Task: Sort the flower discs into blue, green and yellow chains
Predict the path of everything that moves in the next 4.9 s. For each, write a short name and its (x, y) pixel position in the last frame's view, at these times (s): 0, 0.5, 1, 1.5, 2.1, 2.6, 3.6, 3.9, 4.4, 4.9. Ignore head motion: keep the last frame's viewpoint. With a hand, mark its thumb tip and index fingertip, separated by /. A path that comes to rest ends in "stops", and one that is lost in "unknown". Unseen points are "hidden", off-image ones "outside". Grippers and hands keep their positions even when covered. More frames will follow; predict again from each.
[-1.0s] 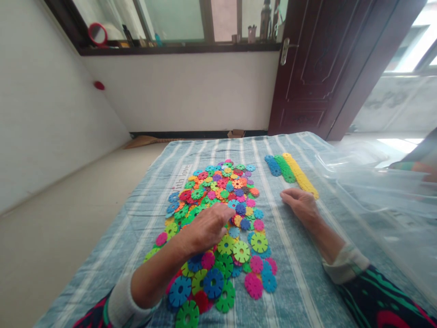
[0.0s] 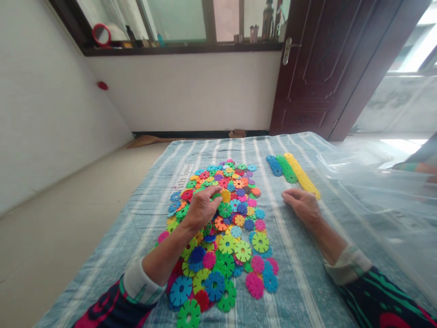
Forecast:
left hand: (221, 197)/(224, 191) (215, 206)/(218, 204) (220, 222)/(224, 221) (224, 219)/(227, 219) (214, 228)/(217, 226) (209, 237)/(206, 234) (217, 226)/(210, 229) (216, 252)/(217, 244) (219, 229)/(219, 231) (222, 222)/(222, 220)

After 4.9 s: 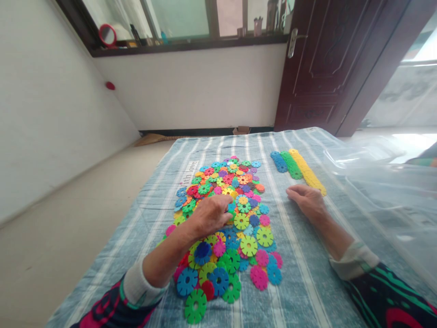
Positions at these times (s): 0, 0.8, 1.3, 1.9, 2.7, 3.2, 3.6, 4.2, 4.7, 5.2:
blue flower disc: (231, 235) (232, 233) (231, 214) (277, 170) (280, 166) (281, 165) (283, 169) stops
left hand: (227, 217)/(226, 214) (221, 235)/(223, 233) (227, 213)/(224, 215) (273, 170)/(274, 170) (276, 165)/(276, 163) (279, 170)/(276, 167) (273, 169)/(271, 169) (222, 222)/(221, 224) (217, 238)/(220, 236) (218, 240)/(222, 236)

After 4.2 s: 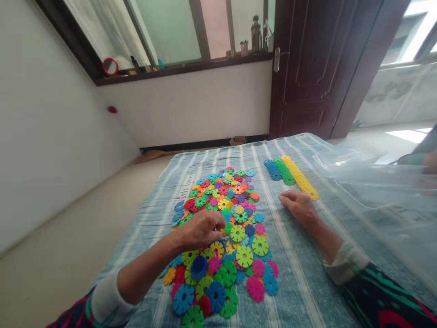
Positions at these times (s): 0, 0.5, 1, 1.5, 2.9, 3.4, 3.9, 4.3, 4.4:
blue flower disc: hidden (223, 249) (223, 249) (222, 239) (276, 174) (277, 174) (277, 179) stops
left hand: (218, 234)/(217, 237) (214, 251)/(218, 249) (215, 253)/(219, 249) (216, 240)/(218, 240) (274, 172)/(276, 171) (274, 177)/(272, 174) (256, 184)/(254, 186) (200, 231)/(197, 234) (197, 237)/(195, 239)

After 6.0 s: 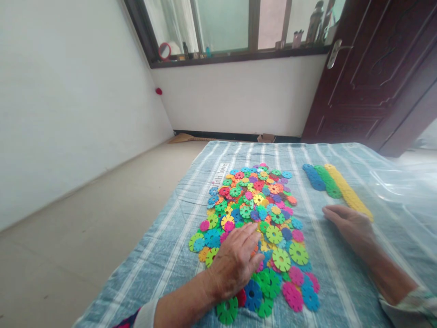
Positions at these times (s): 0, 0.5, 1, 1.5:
left hand: (259, 255)/(262, 236) (264, 264)/(258, 236) (233, 224)/(235, 222) (234, 226)/(242, 218)

